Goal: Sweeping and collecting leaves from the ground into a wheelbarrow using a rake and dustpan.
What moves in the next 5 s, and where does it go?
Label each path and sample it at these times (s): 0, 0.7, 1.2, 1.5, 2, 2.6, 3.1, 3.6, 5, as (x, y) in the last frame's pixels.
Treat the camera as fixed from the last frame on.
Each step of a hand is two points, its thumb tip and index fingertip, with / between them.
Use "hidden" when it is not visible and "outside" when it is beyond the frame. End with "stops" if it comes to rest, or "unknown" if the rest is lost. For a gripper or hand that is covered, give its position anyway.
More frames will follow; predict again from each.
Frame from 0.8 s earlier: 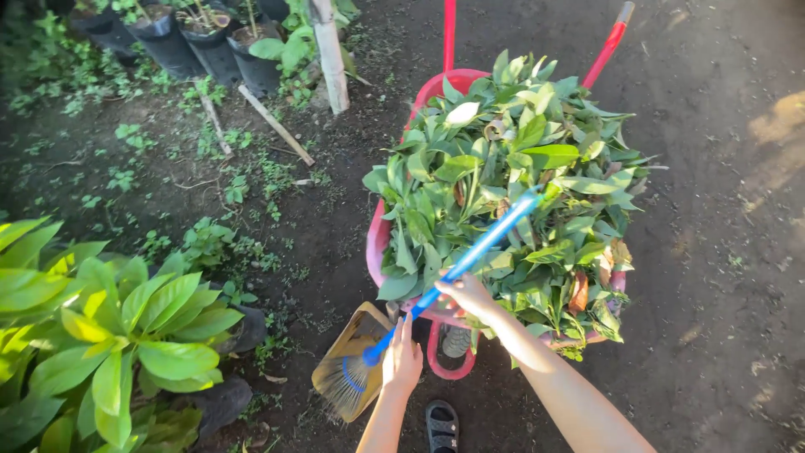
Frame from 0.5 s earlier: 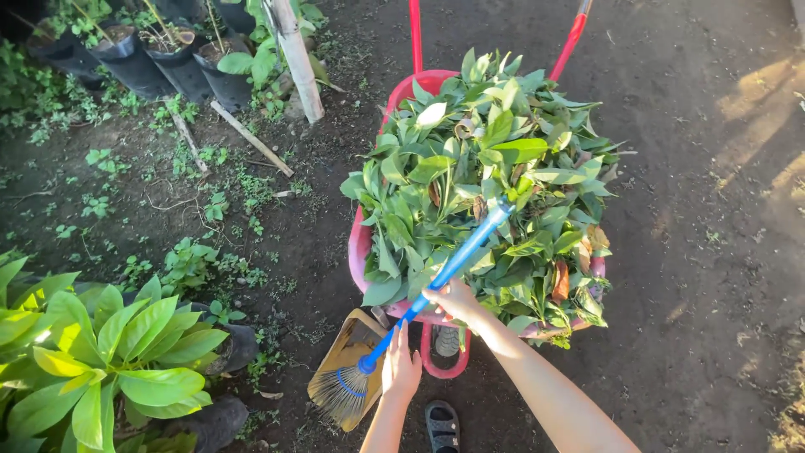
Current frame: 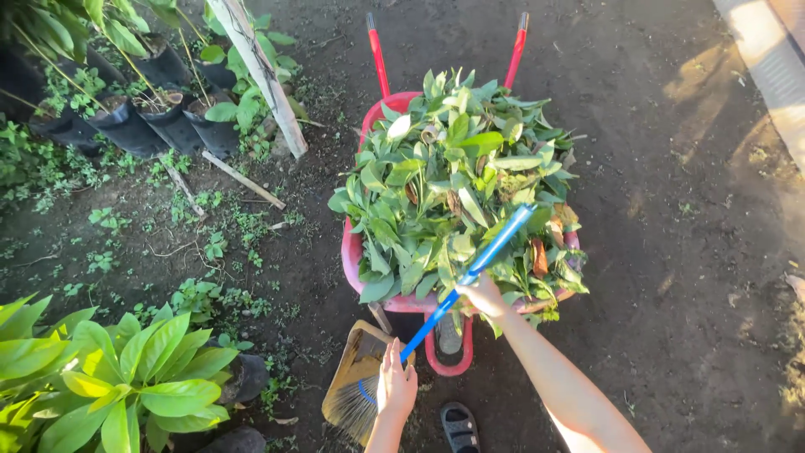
blue-handled stick broom: (434, 320) (402, 314) (384, 292) (370, 300) (370, 300) (370, 300) (370, 300) (370, 300) hidden
left hand: (412, 368)/(394, 337) (415, 354)/(390, 323) (411, 335)/(381, 304) (410, 336)/(382, 307) (429, 336)/(407, 296) (476, 362)/(450, 315) (498, 384)/(466, 338) (585, 422)/(567, 371) outside
right hand: (454, 285)/(464, 280) (420, 271)/(418, 271) (391, 262)/(395, 257) (416, 277)/(416, 257) (488, 332)/(495, 307) (585, 366)/(598, 332) (609, 384)/(625, 348) outside/(717, 422) outside

